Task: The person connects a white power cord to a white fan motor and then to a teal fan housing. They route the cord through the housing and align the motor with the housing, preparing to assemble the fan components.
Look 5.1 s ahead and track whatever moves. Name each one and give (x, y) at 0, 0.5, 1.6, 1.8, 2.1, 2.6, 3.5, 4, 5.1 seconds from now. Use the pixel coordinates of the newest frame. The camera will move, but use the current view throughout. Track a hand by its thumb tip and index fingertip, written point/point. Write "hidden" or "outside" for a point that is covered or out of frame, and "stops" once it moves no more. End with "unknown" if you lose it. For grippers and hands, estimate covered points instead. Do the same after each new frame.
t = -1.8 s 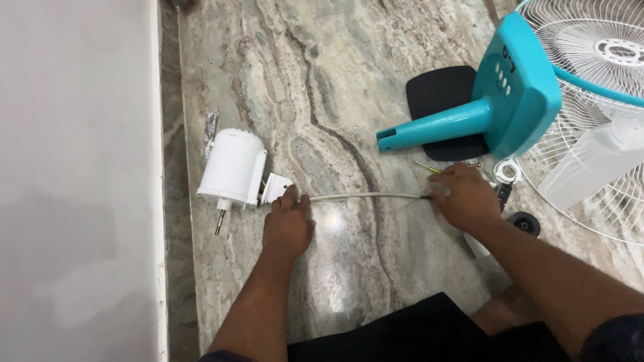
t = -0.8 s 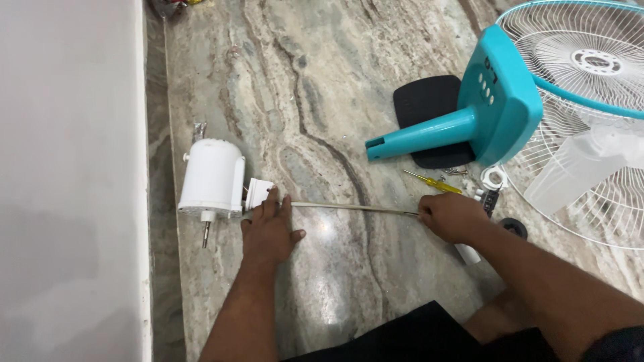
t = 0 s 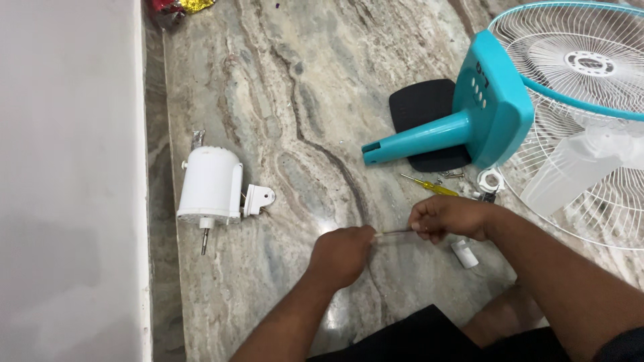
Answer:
teal fan base housing: (470, 122) (473, 114) (434, 138) (437, 145) (434, 150) stops
white sleeved power cord: (377, 234) (303, 218) (314, 232) (312, 237) (336, 247) (356, 254) (361, 243) (360, 245) (320, 235)
left hand: (367, 245)/(368, 242) (301, 218)/(301, 219) (314, 240)/(314, 241) (314, 242)/(316, 244) (337, 253)/(343, 252) (361, 263)/(361, 264) (357, 250)/(358, 255) (359, 251)/(359, 254) (317, 239)/(318, 239)
right hand: (418, 228)/(416, 232) (482, 136)/(545, 127) (457, 171)/(469, 151) (460, 178)/(502, 131) (450, 174)/(491, 131) (374, 257)/(380, 256) (376, 226)/(374, 241) (375, 242)/(378, 239) (406, 207)/(409, 179)

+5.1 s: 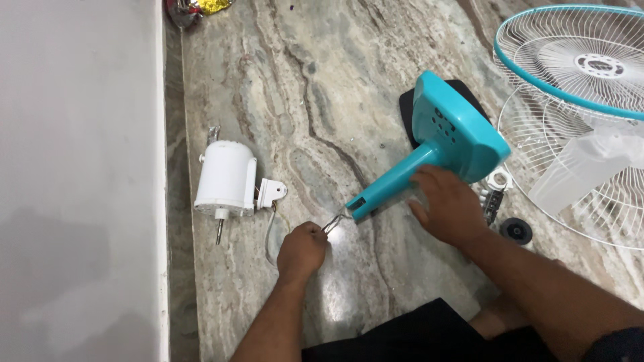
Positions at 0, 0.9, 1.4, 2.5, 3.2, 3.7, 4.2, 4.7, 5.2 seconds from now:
teal fan base housing: (440, 147) (460, 149) (464, 159) stops
white sleeved power cord: (325, 229) (341, 225) (362, 235) (350, 235) (364, 254) (358, 232) (357, 222) stops
left hand: (322, 233)/(322, 233) (348, 228)/(354, 227) (363, 224)/(366, 214) (314, 238)/(321, 234) (336, 246)/(342, 244) (316, 235)/(321, 231) (296, 233)/(309, 225) (295, 234)/(308, 224) (313, 224)/(315, 206)
right hand: (409, 203)/(412, 176) (415, 214)/(396, 182) (368, 238)/(366, 227) (393, 220)/(389, 215) (386, 241)/(385, 256) (416, 230)/(409, 229) (424, 206)/(421, 212) (424, 197)/(416, 198) (422, 192)/(415, 196)

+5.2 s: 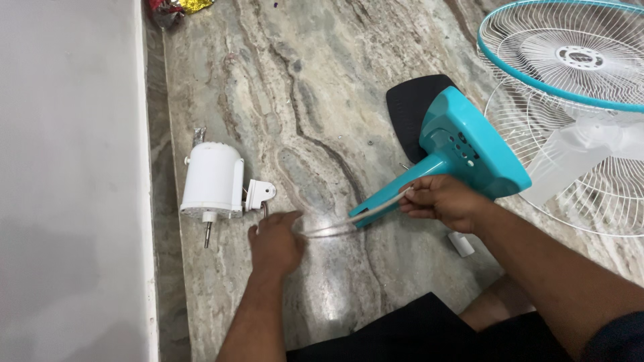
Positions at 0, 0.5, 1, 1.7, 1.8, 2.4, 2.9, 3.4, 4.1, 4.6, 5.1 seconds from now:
teal fan base housing: (450, 159) (453, 160) (478, 123) (469, 121) (468, 122) (463, 128) (445, 139) (447, 156) (397, 196) (379, 197) (379, 197)
white sleeved power cord: (344, 222) (331, 206) (325, 210) (343, 228) (343, 226) (340, 224) (332, 231) (317, 246) (269, 211) (265, 212) (262, 210)
left hand: (300, 229)/(301, 209) (319, 226)/(322, 215) (310, 224)/(314, 215) (323, 237)/(330, 226) (323, 236)/(330, 225) (327, 234)/(333, 224) (339, 239)/(339, 208) (289, 237)/(296, 228) (289, 230)/(292, 216) (279, 234)/(281, 212) (280, 237)/(271, 210)
right hand: (409, 191)/(403, 196) (406, 207)/(390, 170) (438, 183)/(418, 148) (435, 177)/(416, 151) (434, 178)/(415, 152) (426, 183)/(408, 155) (405, 201)/(386, 173) (408, 207)/(378, 186) (358, 220)/(336, 196) (345, 277)/(325, 269) (419, 172)/(420, 163)

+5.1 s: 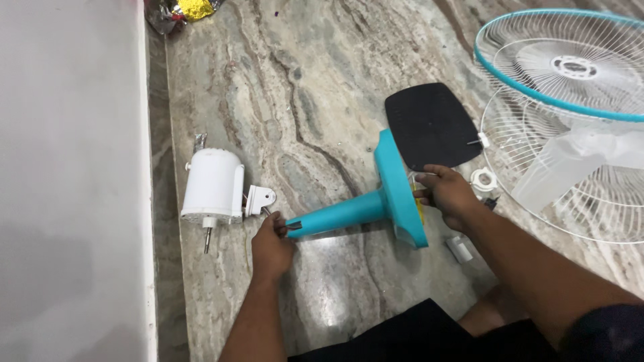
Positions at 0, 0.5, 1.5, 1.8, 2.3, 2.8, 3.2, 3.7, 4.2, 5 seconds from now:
teal fan base housing: (382, 200) (380, 195) (350, 184) (347, 200) (352, 188) (352, 224) (353, 220) (359, 170) (355, 151) (359, 143)
white sleeved power cord: (269, 212) (411, 170) (391, 193) (387, 194) (387, 195) (387, 200) (396, 195) (401, 186) (413, 178) (411, 153)
left hand: (286, 239)/(277, 213) (306, 236)/(300, 208) (294, 206)/(287, 201) (264, 221)/(272, 224) (276, 198)/(275, 203) (271, 208)/(273, 208) (266, 203)/(265, 210) (268, 206)/(261, 207) (276, 202)/(276, 194) (283, 200)/(282, 195)
right hand: (421, 176)/(422, 169) (395, 190)/(393, 185) (425, 186)/(422, 189) (420, 183)/(417, 188) (398, 192)/(393, 192) (413, 179)/(407, 184) (422, 184)/(419, 180) (425, 180)/(423, 178) (423, 178)/(424, 177) (414, 154)/(409, 153)

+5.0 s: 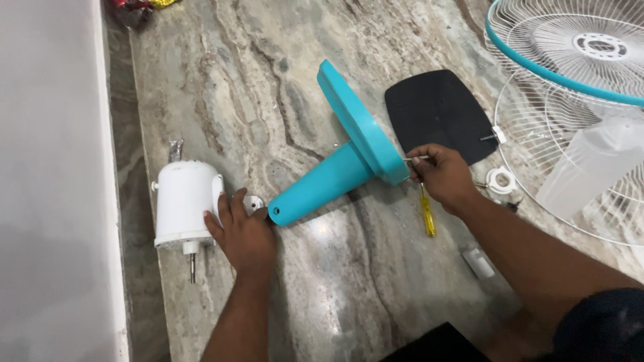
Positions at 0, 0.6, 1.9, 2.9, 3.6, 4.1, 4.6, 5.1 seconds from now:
teal fan base housing: (349, 154) (347, 155) (350, 206) (339, 204) (441, 150) (507, 107) (486, 102) (486, 102)
white sleeved power cord: (410, 159) (401, 149) (404, 227) hidden (317, 221) (336, 203) (342, 256) (333, 256)
left hand: (266, 218)/(265, 212) (263, 218)/(261, 210) (412, 257)/(404, 244) (266, 250)/(261, 234) (302, 236)/(300, 222) (313, 246)/(306, 249) (302, 272)/(293, 271) (280, 247)/(263, 262)
right hand: (414, 160)/(408, 158) (395, 155)/(392, 157) (397, 233)/(391, 229) (362, 256)/(367, 215) (459, 141)/(459, 138) (540, 109)/(546, 101) (526, 138)/(562, 112) (388, 261)/(389, 244)

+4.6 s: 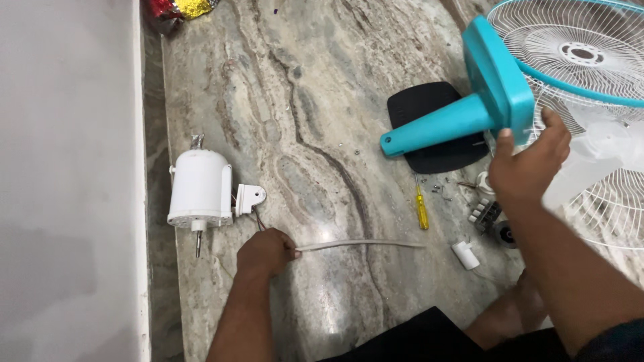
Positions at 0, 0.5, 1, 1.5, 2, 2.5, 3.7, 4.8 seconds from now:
white sleeved power cord: (337, 243) (329, 242) (332, 229) (336, 226) (332, 229) (328, 227) (317, 232) (303, 234)
left hand: (299, 256)/(291, 255) (280, 232)/(263, 247) (285, 226)/(288, 236) (294, 223)/(295, 222) (294, 220)/(292, 223) (301, 221)/(300, 224) (290, 223)/(289, 221) (278, 221)/(283, 223)
right hand: (505, 136)/(536, 112) (379, 248)/(382, 234) (391, 231)/(383, 228) (387, 230)/(378, 225) (368, 235)/(371, 240) (351, 234)/(352, 242) (335, 238)/(333, 231) (315, 241)/(317, 234)

